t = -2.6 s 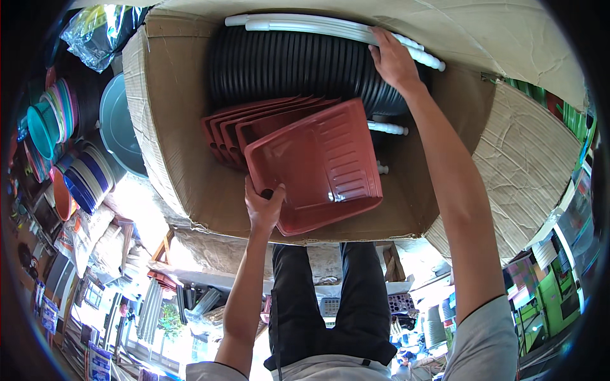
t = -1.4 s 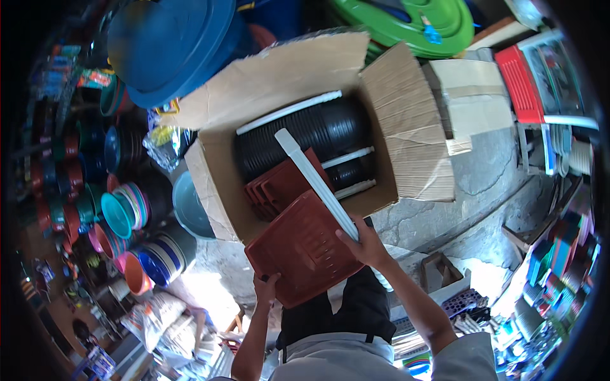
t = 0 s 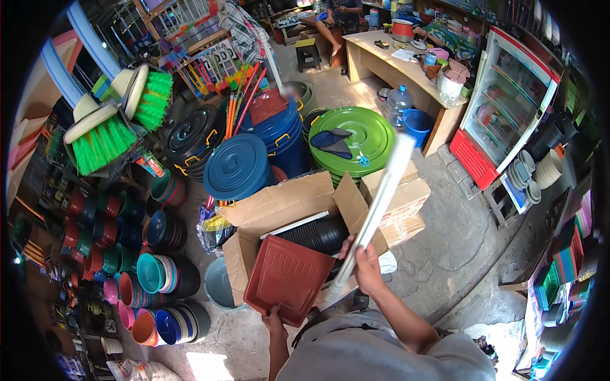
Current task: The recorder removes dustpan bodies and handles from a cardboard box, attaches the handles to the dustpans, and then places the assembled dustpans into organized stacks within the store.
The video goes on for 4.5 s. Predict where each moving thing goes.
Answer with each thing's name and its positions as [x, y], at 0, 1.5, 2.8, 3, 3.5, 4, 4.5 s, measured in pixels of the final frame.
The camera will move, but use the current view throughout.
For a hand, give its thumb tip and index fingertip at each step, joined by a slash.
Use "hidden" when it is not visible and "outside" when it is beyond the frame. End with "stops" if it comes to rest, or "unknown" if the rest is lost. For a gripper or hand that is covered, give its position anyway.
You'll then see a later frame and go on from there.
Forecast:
red-brown plastic dustpan body: [288, 279] [272, 268] [270, 261] [272, 257] [292, 261] [237, 273] [259, 280]
white ribbed dustpan handle: [375, 213] [320, 276] [345, 297] [350, 296] [361, 314] [333, 284] [350, 277]
left hand: [278, 307]/[272, 302] [263, 288]/[251, 273] [277, 293]/[273, 266] [280, 292]/[276, 265] [299, 298]/[271, 274] [254, 292]/[229, 278] [240, 306]/[234, 280]
right hand: [358, 248]/[349, 240] [336, 290]/[331, 267] [336, 305]/[342, 292] [333, 306]/[342, 297] [305, 310]/[318, 300] [360, 284]/[363, 276] [384, 284]/[387, 280]

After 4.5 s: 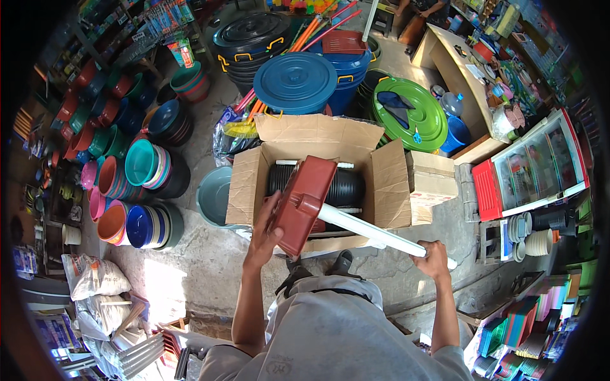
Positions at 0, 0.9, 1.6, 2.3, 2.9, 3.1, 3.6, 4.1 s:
red-brown plastic dustpan body: [303, 205] [326, 224] [318, 237] [370, 217] [391, 210] [393, 194] [329, 189] [322, 203]
white ribbed dustpan handle: [383, 236] [409, 242] [395, 182] [356, 162] [306, 195] [320, 186] [355, 264] [465, 188]
left hand: [284, 229]/[277, 195] [265, 202]/[271, 204] [271, 218]/[266, 204] [298, 247]/[305, 233] [354, 263]/[361, 247] [351, 256]/[349, 224] [282, 223]/[296, 207] [295, 229]/[305, 210]
right hand: [413, 255]/[416, 253] [352, 285]/[357, 258] [391, 242]/[383, 243] [437, 210]/[414, 200] [399, 227]/[384, 213] [406, 228]/[389, 212] [406, 222]/[392, 207] [339, 265]/[333, 254]

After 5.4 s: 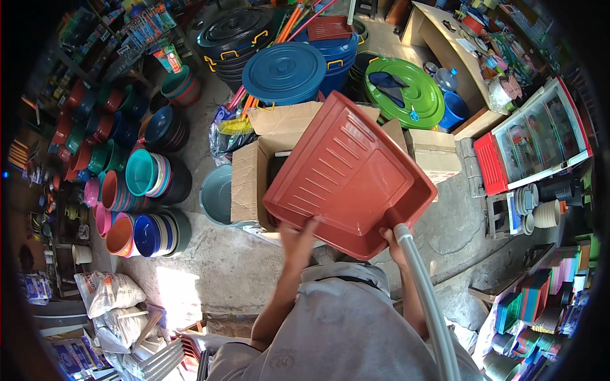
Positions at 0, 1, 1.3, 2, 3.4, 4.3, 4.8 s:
red-brown plastic dustpan body: [350, 176] [318, 214] [315, 215] [337, 206] [254, 270] [188, 292] [146, 277]
white ribbed dustpan handle: [429, 305] [464, 244] [456, 231] [400, 220] [249, 349] [226, 350] [186, 331]
left hand: [317, 217]/[310, 207] [286, 204]/[272, 209] [273, 202]/[272, 214] [313, 205]/[293, 180] [237, 296]/[239, 297] [191, 316]/[196, 321] [153, 297]/[154, 303]
right hand: [385, 230]/[388, 219] [357, 216]/[360, 210] [357, 212]/[359, 209] [370, 192]/[369, 191] [278, 244]/[275, 236] [190, 262]/[188, 260] [145, 249]/[147, 248]

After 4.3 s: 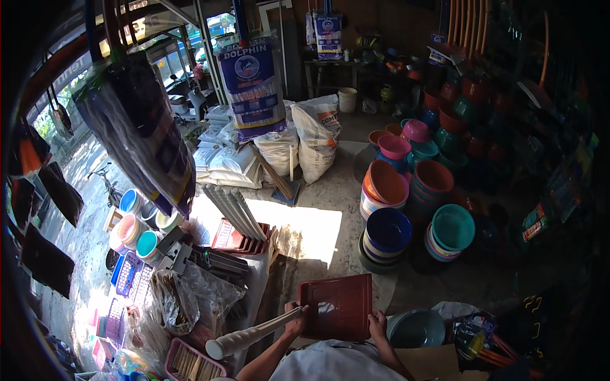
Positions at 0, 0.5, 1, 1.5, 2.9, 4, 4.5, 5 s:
red-brown plastic dustpan body: [335, 307] [355, 249] [347, 221] [332, 187] [257, 172] [232, 207] [221, 220] [228, 239]
white ribbed dustpan handle: [257, 331] [300, 253] [305, 191] [298, 162] [242, 139] [225, 151] [215, 180] [221, 205]
left hand: [307, 308]/[298, 305] [333, 254]/[323, 249] [325, 218]/[321, 214] [312, 190]/[308, 187] [255, 176]/[253, 181] [248, 199]/[248, 206] [240, 216]/[241, 219] [268, 184]/[270, 190]
right hand: [369, 315]/[370, 311] [388, 251]/[387, 249] [375, 223]/[374, 224] [356, 183]/[357, 183] [264, 155]/[262, 156] [218, 196]/[216, 201] [209, 210]/[209, 214] [214, 232]/[214, 235]

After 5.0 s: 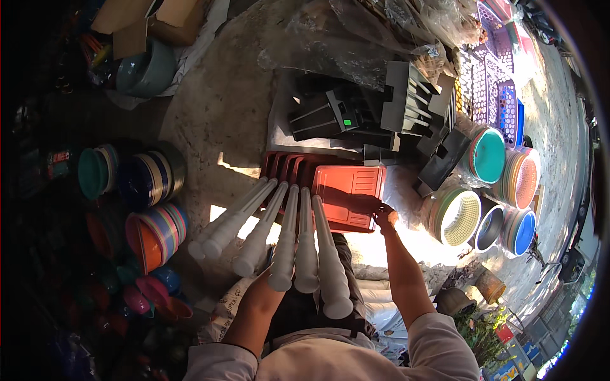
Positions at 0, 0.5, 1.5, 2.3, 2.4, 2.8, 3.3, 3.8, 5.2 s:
red-brown plastic dustpan body: [348, 198] [335, 197] [348, 177] [348, 177] [348, 177] hidden hidden hidden hidden
white ribbed dustpan handle: [328, 251] [325, 264] [326, 227] [326, 227] [326, 227] [326, 227] hidden hidden hidden
left hand: [281, 285]/[278, 276] [275, 273]/[274, 264] [313, 244]/[311, 239] [281, 293]/[277, 290] [260, 294]/[263, 290] [227, 290]/[227, 284] [191, 279]/[195, 274] [136, 223]/[141, 219] [143, 50]/[147, 52]
right hand: [375, 209]/[376, 205] [357, 209]/[366, 200] [356, 229]/[358, 219] [303, 221]/[305, 222] [297, 219]/[301, 217] [238, 241]/[241, 233] [195, 219]/[199, 216] [186, 181]/[192, 177] [192, 53]/[199, 53]

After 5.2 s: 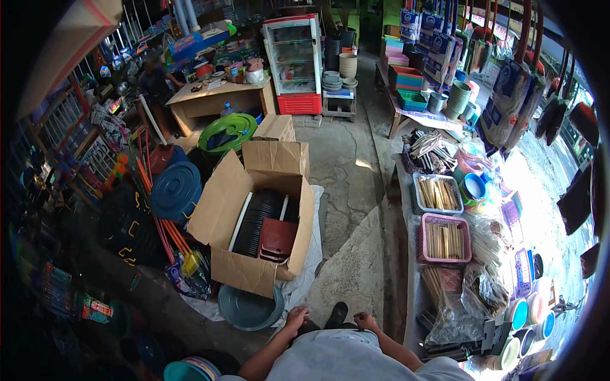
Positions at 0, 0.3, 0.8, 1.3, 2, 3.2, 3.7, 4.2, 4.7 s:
red-brown plastic dustpan body: [278, 236] [278, 236] [278, 236] [278, 236] [278, 236] [282, 232] [283, 223] [282, 219] [280, 216]
left hand: [305, 309]/[307, 309] [314, 284]/[316, 285] [328, 232]/[329, 232] [297, 214]/[299, 216] [306, 247]/[309, 251] [290, 254]/[292, 261] [287, 242]/[289, 248] [285, 235]/[290, 241] [283, 236]/[291, 237]
right hand: [354, 318]/[355, 315] [362, 308]/[363, 307] [388, 280]/[389, 280] [380, 230]/[381, 231] [310, 200]/[311, 201] [289, 218]/[289, 219] [293, 210]/[291, 211] [249, 213]/[244, 212] [249, 219]/[244, 220]

